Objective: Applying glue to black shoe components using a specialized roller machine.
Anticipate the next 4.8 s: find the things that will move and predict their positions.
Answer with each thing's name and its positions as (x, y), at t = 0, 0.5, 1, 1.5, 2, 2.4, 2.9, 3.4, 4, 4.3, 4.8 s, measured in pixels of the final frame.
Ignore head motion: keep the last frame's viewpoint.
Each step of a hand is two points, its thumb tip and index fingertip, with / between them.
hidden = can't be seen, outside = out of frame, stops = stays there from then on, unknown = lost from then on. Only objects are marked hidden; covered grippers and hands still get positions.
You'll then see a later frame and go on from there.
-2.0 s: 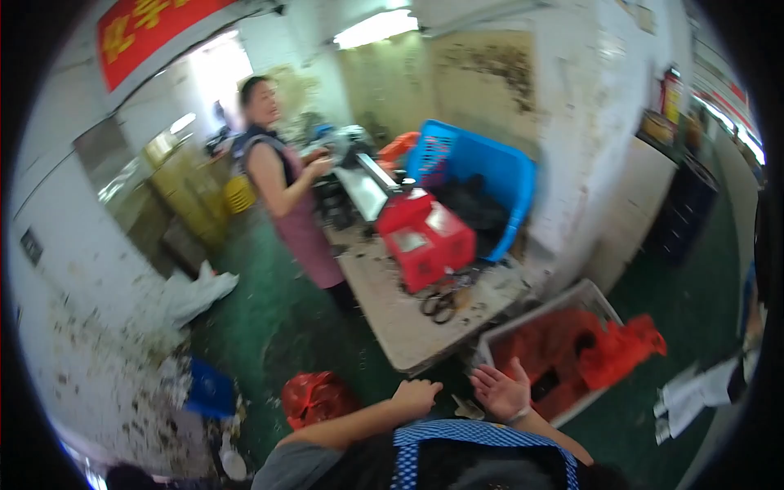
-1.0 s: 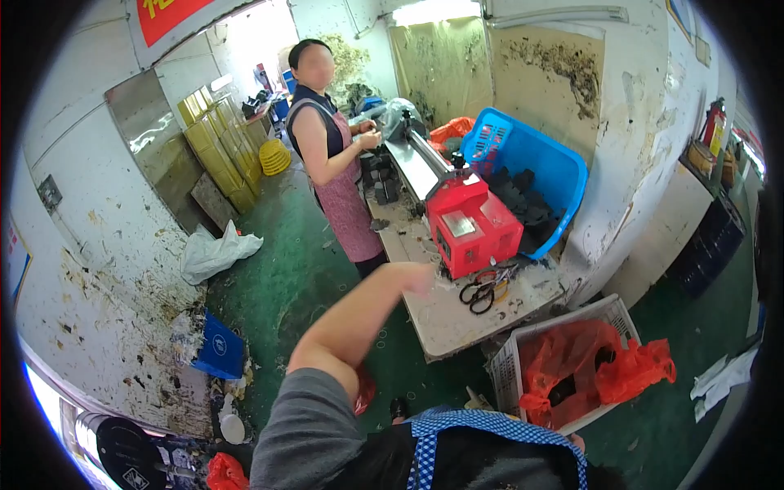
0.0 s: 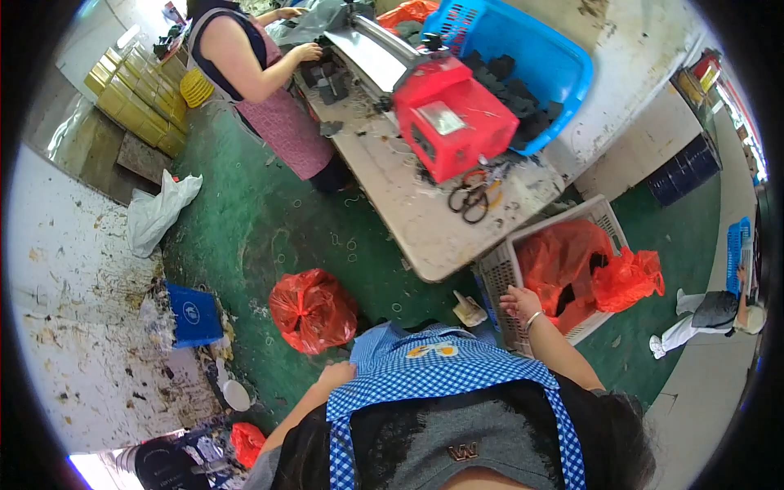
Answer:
black adjustment knob: (432, 43) (432, 43) (432, 43) (432, 43) (432, 43) (441, 46) (451, 49) (419, 43) (433, 39) stops
left hand: (352, 373)/(348, 371) (292, 323)/(288, 318) (294, 230)/(294, 222) (310, 182)/(317, 182) (326, 115)/(331, 120) (318, 114)/(331, 107) (314, 248)/(315, 248) (321, 225)/(321, 226) (333, 145)/(334, 147) (346, 111)/(348, 110) (337, 120)/(339, 120)
right hand: (512, 288)/(508, 294) (431, 258)/(439, 258) (422, 89)/(433, 77) (400, 39)/(421, 40) (430, 55)/(441, 67) (451, 71)/(472, 56) (473, 48)/(472, 47) (451, 58)/(443, 50) (443, 61)/(461, 57) (442, 58)/(460, 55) (419, 55)/(426, 70)

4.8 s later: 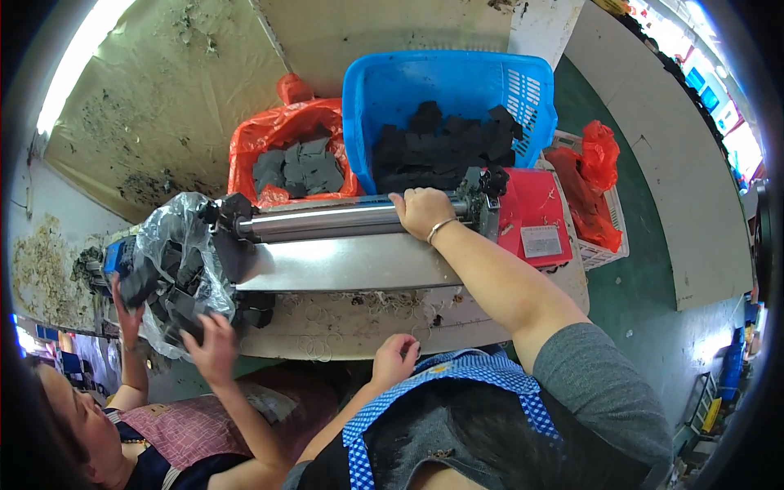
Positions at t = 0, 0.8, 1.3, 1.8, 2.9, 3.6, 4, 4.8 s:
blue plastic basket: (446, 122) (446, 122) (446, 122) (446, 122) (446, 122) (446, 122) (446, 122) (430, 123)
banded bundle of black pieces: hidden hidden hidden hidden hidden hidden (641, 186) (601, 303)
stack of black shoe pieces: hidden hidden hidden hidden hidden hidden (629, 201) (571, 342)
left hand: (418, 345)/(414, 342) (394, 298)/(433, 279) (543, 274)/(566, 291) (536, 319)/(537, 325) (506, 381)/(496, 390) (460, 398)/(453, 403) (343, 344)/(338, 343) (342, 146)/(339, 133)
right hand: (395, 197)/(412, 204) (373, 350)/(359, 296) (548, 343)/(560, 302) (589, 240)/(598, 233) (574, 225)/(578, 228) (585, 221)/(590, 215) (631, 190)/(646, 178) (579, 332)/(614, 314)

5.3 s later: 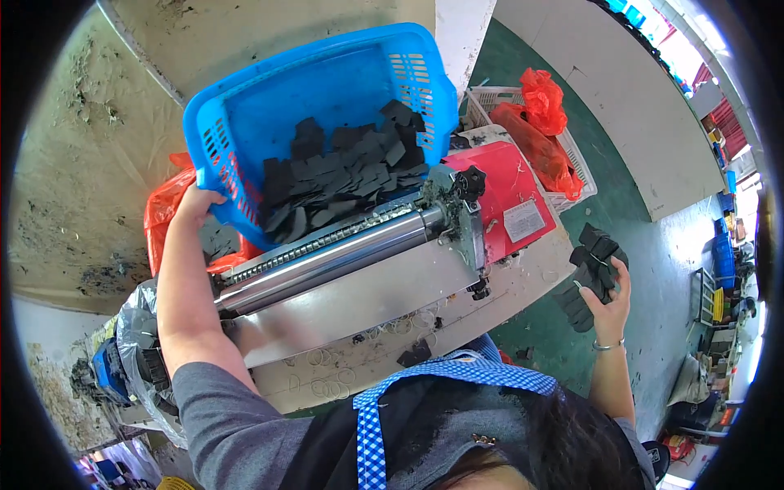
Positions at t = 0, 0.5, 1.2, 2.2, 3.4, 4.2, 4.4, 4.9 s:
blue plastic basket: (321, 135) (318, 161) stops
banded bundle of black pieces: (595, 251) (504, 234) (291, 361) (284, 376) stops
stack of black shoe pieces: (578, 301) (511, 298) (424, 357) (394, 376) (402, 391) (396, 379) (397, 375) (389, 376)
left hand: (226, 200)/(224, 181) (267, 229)/(243, 206) (312, 371)/(277, 374) (398, 395)/(368, 353) (391, 394)/(382, 401) (394, 396)/(379, 407) (401, 395)/(385, 396) (393, 393)/(382, 389)
right hand: (584, 290)/(613, 259) (513, 306)/(530, 244) (432, 357)/(420, 331) (464, 273)/(468, 277) (411, 400)/(382, 370) (396, 375)/(399, 368) (395, 372)/(394, 368) (394, 382)/(394, 356)

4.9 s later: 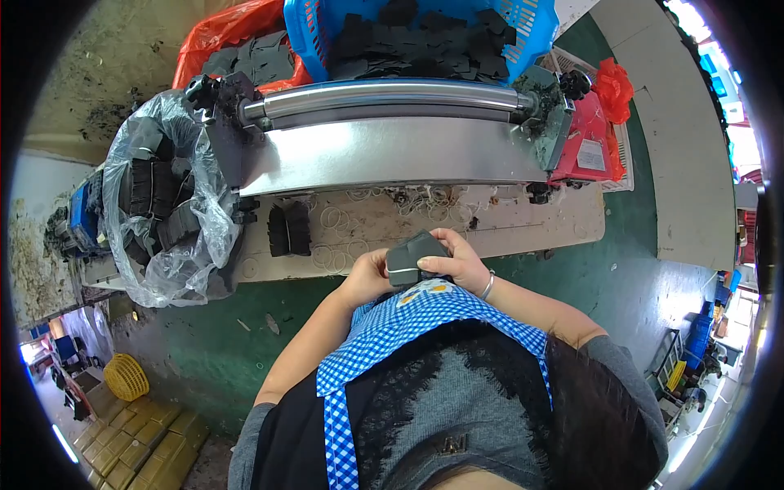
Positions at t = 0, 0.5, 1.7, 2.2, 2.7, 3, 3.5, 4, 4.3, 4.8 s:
stack of black shoe pieces: (414, 258) (407, 238) (428, 230) (410, 184) (397, 172) (364, 169) (350, 165) (369, 156) (363, 160) (365, 166)
flat black shoe piece: hidden hidden hidden hidden hidden (417, 157) (420, 129) (430, 62) hidden hidden
flat black shoe piece: hidden hidden hidden hidden hidden hidden hidden (392, 138) (427, 124) (441, 63)
left hand: (410, 280)/(399, 272) (396, 256)/(377, 271) (370, 246)/(361, 245) (407, 176)/(412, 169) (407, 178)/(396, 167) (377, 168)/(366, 155) (366, 163)/(348, 157) (375, 154)/(357, 149) (371, 157)/(355, 153) (378, 162)/(364, 154)
right hand: (423, 262)/(425, 238) (423, 219)/(410, 223) (436, 220)/(440, 215) (417, 223)/(437, 192) (421, 190)/(420, 173) (426, 155)/(428, 166) (422, 136)/(422, 149) (409, 149)/(410, 158) (427, 129)/(426, 140) (415, 159)/(415, 167)

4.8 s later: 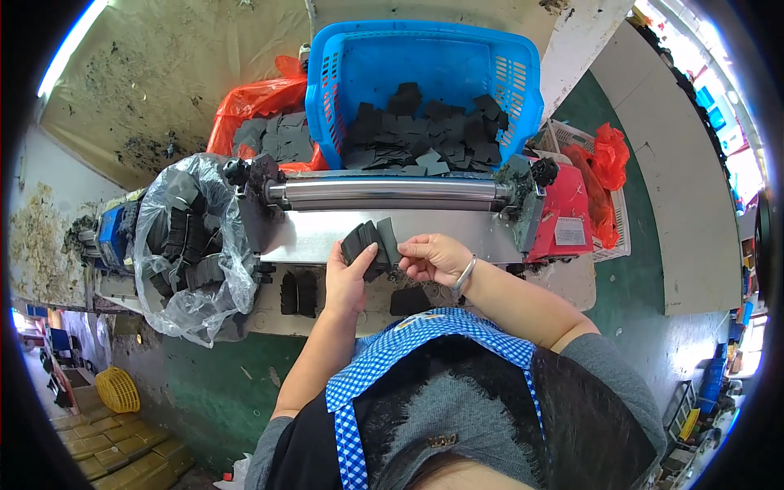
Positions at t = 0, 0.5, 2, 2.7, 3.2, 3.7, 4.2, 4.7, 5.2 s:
stack of black shoe pieces: (364, 249) (360, 255) (388, 256) (362, 247) (374, 243) (365, 249) (368, 245) (367, 241) (351, 244)
flat black shoe piece: (388, 240) (433, 162) (433, 162) hidden hidden hidden hidden hidden hidden
flat black shoe piece: hidden (384, 247) (411, 252) (416, 216) (425, 161) (425, 161) (425, 161) (425, 161) hidden
flat black shoe piece: hidden hidden hidden hidden hidden (383, 236) (386, 235) (408, 204) (408, 204)
flat black shoe piece: hidden hidden hidden hidden hidden hidden hidden (380, 230) (400, 225)
left hand: (374, 246)/(364, 239) (368, 254)/(354, 248) (395, 259)/(376, 250) (371, 248)/(361, 244) (379, 250)/(370, 242) (372, 248)/(370, 237) (371, 246)/(371, 233) (367, 245)/(358, 240) (361, 241)/(356, 236)
right hand: (405, 245)/(405, 251) (437, 253)/(436, 262) (427, 273)/(433, 272) (406, 246)/(408, 253) (395, 250)/(398, 250) (397, 243)/(397, 248) (402, 238)/(399, 243) (399, 233)/(401, 246) (405, 225)/(405, 236)

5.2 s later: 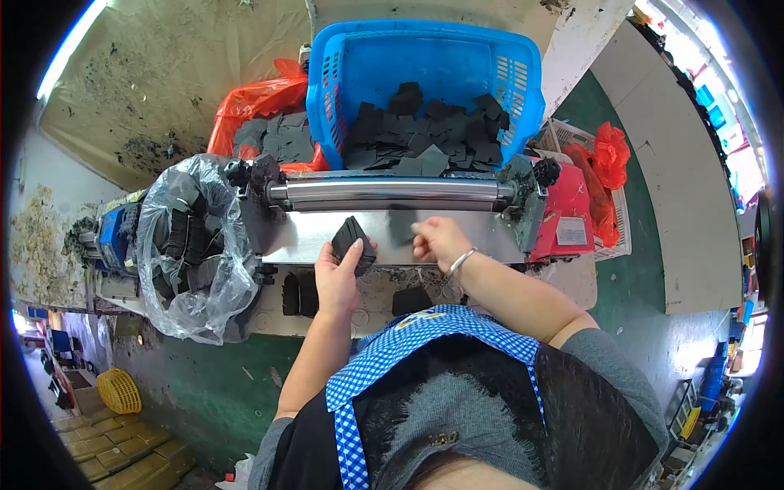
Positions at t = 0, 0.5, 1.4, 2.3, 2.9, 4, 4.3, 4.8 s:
stack of black shoe pieces: (353, 245) (360, 243) (350, 271) (343, 249) (369, 243) (357, 247) (362, 244) (374, 242)
flat black shoe piece: (402, 225) (415, 208) hidden hidden hidden hidden hidden hidden
flat black shoe piece: hidden hidden hidden (413, 206) (435, 160) hidden hidden hidden
flat black shoe piece: hidden hidden hidden hidden (385, 228) (416, 207) (416, 207) hidden
left hand: (363, 242)/(358, 237) (366, 241)/(363, 234) (355, 271)/(355, 260) (347, 255)/(342, 250) (371, 246)/(370, 245) (362, 247)/(358, 243) (369, 251)/(368, 245) (373, 249)/(370, 248)
right hand: (407, 226)/(407, 236) (405, 227)/(409, 234) (417, 152)/(423, 147) (429, 207)/(423, 212) (389, 249)/(390, 248) (398, 239)/(396, 241) (382, 258)/(379, 251) (382, 264)/(380, 255)

